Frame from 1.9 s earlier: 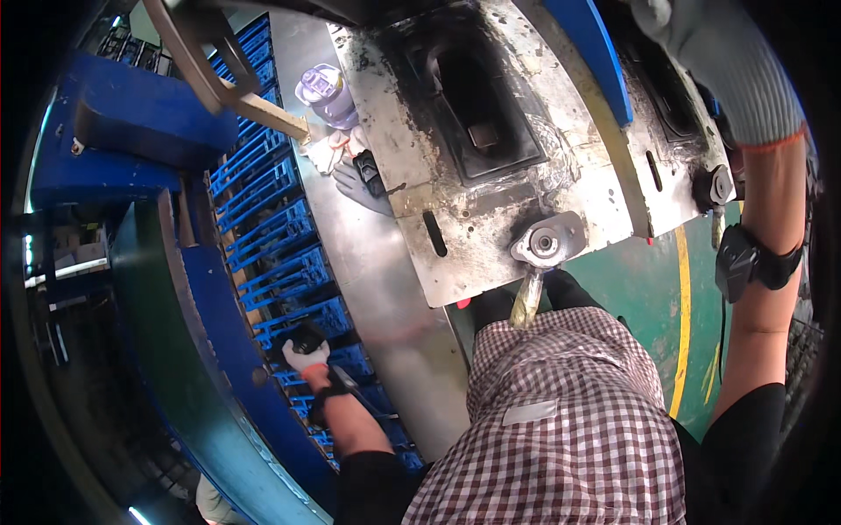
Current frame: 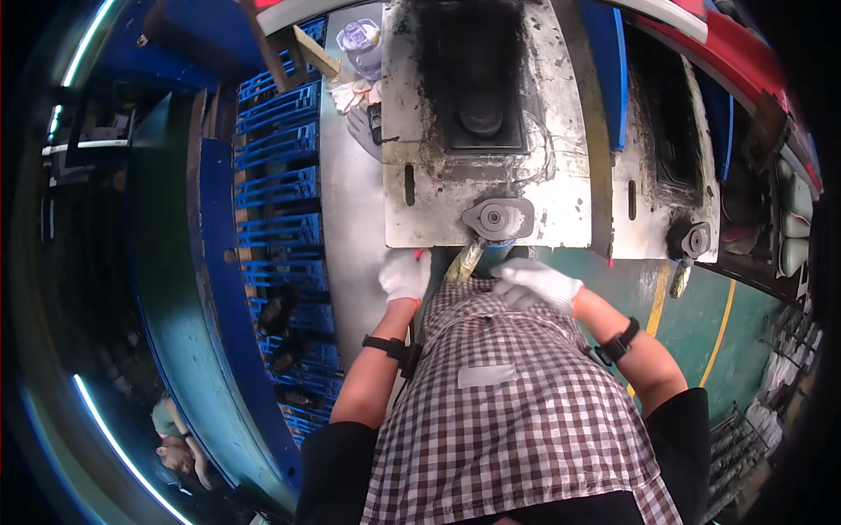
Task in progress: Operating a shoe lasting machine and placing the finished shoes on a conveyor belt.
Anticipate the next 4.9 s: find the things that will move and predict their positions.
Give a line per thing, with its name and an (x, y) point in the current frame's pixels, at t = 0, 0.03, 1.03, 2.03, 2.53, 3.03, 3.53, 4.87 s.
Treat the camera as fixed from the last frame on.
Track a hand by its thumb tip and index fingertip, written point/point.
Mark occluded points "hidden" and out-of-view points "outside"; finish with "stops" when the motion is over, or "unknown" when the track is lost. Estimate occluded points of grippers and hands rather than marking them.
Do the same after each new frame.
red press lid with round label: (289, 13) (289, 13) (454, 22) (473, 77) (472, 66) (486, 64) stops
black leather shoe on last: hidden hidden hidden hidden hidden hidden (278, 293) (718, 203)
left hand: (428, 255)/(419, 255) (428, 253)/(417, 256) outside (514, 184)/(499, 175) (516, 180)/(502, 166) (355, 252)/(329, 248) (254, 296)/(269, 289) (533, 202)/(528, 157)
right hand: (504, 270)/(496, 275) (498, 268)/(488, 273) (452, 264)/(435, 258) (609, 253)/(607, 247) (594, 253)/(598, 250) (589, 282)/(584, 282) (575, 310)/(575, 306) (701, 196)/(705, 167)

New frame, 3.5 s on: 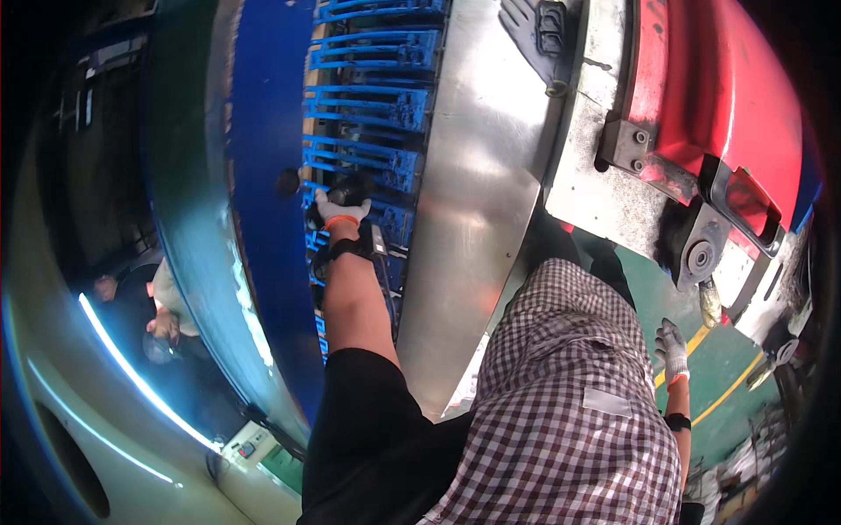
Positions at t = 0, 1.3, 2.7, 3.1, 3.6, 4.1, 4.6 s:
dark cam latch with taped handle: (782, 352) (782, 352) (782, 352) (782, 352) (782, 352) (785, 353) (792, 387)
left hand: (316, 190)/(336, 183) (731, 247)/(763, 210) (737, 187)/(757, 156) unknown

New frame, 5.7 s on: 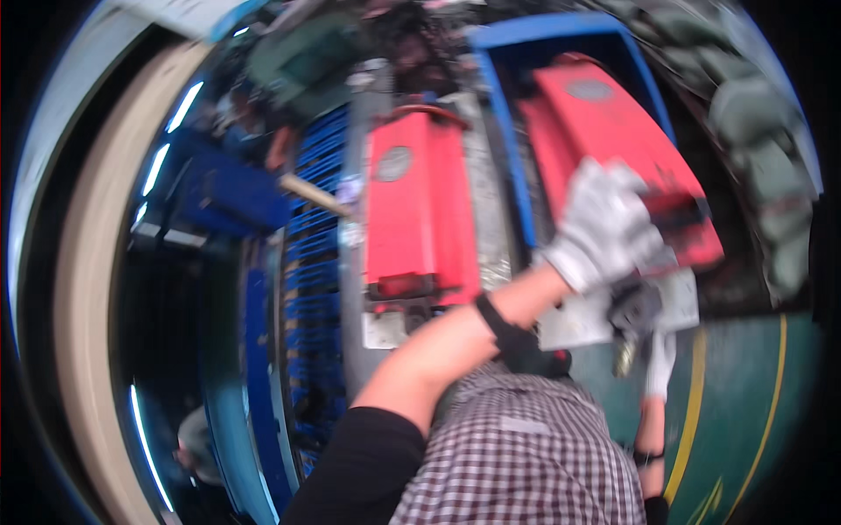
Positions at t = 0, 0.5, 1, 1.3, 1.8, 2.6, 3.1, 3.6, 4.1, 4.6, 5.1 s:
red press lid with round label: (417, 210) (417, 210) (417, 210) (417, 210) (417, 210) (417, 210) (417, 210) (417, 210) (417, 210) (417, 210) (545, 197)
red press lid with round label: (618, 164) (592, 169) (593, 174) (590, 176) (702, 169) stops
metal cam latch with taped handle: (418, 319) (418, 319) (418, 319) (418, 319) (418, 319) (550, 305) (560, 294) (578, 311) (558, 301) (573, 315) (562, 303)
dark cam latch with taped handle: (633, 312) (624, 308) (632, 312) (739, 277) stops
left hand: (640, 244)/(625, 224) (626, 278)/(603, 260) (617, 284)/(604, 269) (603, 282)/(599, 264) (477, 287)/(475, 267) (324, 398)/(331, 403) (567, 267)/(556, 259) (595, 265)/(586, 245) (648, 32)/outside (595, 269)/(576, 261) (591, 256)/(568, 251)
right hand: (648, 322)/(642, 317) (635, 342)/(617, 341) (606, 353)/(596, 345) (690, 319)/(683, 315) (577, 346)/(585, 341) (570, 313)/(573, 299) (574, 316)/(582, 305) (575, 326)/(580, 310) (568, 322)/(572, 307) (580, 316)/(577, 313) (536, 319)/(520, 331)

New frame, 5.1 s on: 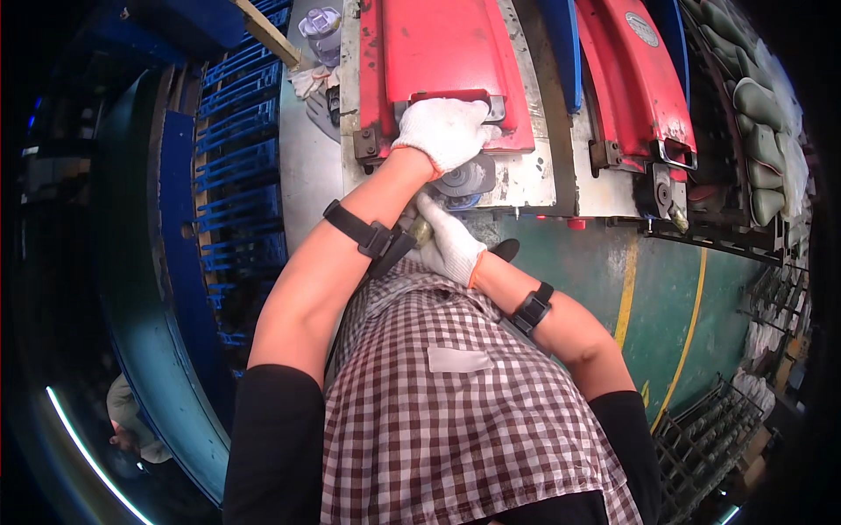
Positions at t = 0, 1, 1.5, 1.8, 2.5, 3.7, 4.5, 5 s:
red press lid with round label: (444, 66) outside stops
metal cam latch with taped handle: (456, 180) (442, 193) stops
black leather shoe on last: hidden (418, 80) (262, 191) (214, 185) hidden (223, 156) stops
black leather shoe on last: hidden hidden hidden hidden (226, 293) (232, 284) (282, 222) (424, 57)
left hand: (492, 131)/(465, 125) (294, 146)/(288, 128) (267, 192)/(270, 190) (240, 177)/(214, 191) (230, 277)/(225, 300) (227, 188)/(205, 217) (285, 272)/(293, 231) (306, 158)/(280, 134)
right hand: (426, 195)/(408, 210) (465, 91)/(440, 76) (436, 164)/(437, 143) (442, 162)/(438, 150) (450, 164)/(445, 153) (455, 166)/(449, 154) (368, 205)/(361, 166) (414, 101)/(432, 66)

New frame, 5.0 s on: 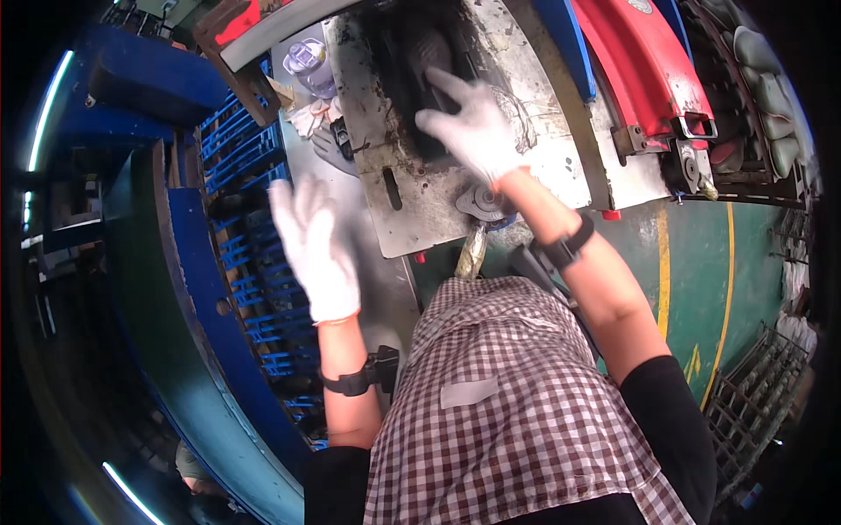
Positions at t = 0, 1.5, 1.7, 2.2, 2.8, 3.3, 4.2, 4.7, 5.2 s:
red press lid with round label: (263, 26) (439, 54) (439, 46) (473, 39) stops
metal cam latch with taped handle: (484, 202) (497, 206) (500, 197) stops
dark cam latch with taped handle: (691, 167) (691, 167) (691, 167) (691, 167) (691, 167) (691, 167) (691, 167) (691, 167) (668, 168)
left hand: (321, 207)/(288, 181) (492, 161)/(470, 150) (495, 154)/(472, 144) unknown
right hand: (426, 118)/(436, 74) (460, 244)/(449, 251) (483, 234)/(486, 245) unknown

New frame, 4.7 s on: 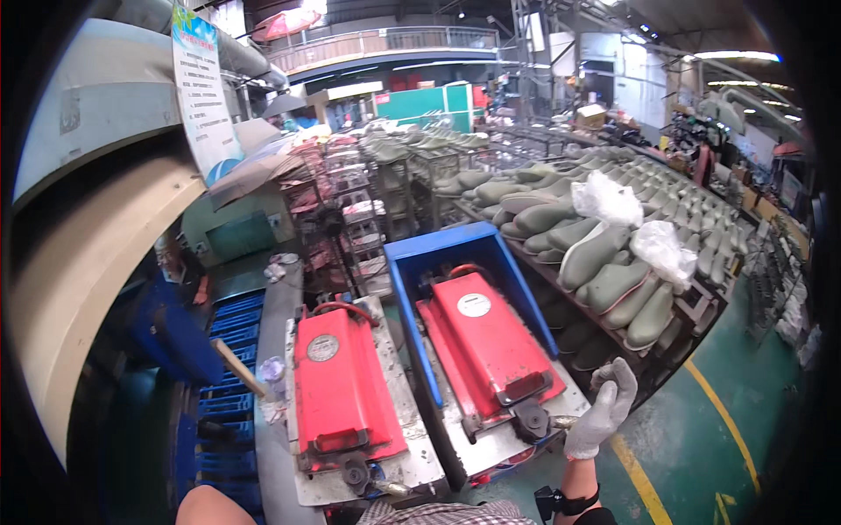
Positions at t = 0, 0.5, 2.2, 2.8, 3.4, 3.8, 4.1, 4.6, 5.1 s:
black leather shoe on last: hidden hidden (486, 387) (395, 427) (342, 427) (330, 428) (322, 434) (295, 459) (254, 478)
left hand: outside (491, 408)/(473, 378) (402, 360)/(397, 352) (368, 419)/(380, 409) (348, 460)/(355, 442) (348, 468)/(354, 460) (337, 470)/(341, 457) (287, 466)/(294, 453) (250, 472)/(254, 474)
right hand: (612, 385)/(620, 362) (574, 421)/(577, 416) (516, 369)/(496, 367) (435, 418)/(413, 419) (390, 439)/(375, 429) (372, 464)/(364, 447) (365, 461)/(364, 450) (345, 482)/(320, 443) (383, 480)/(364, 468)

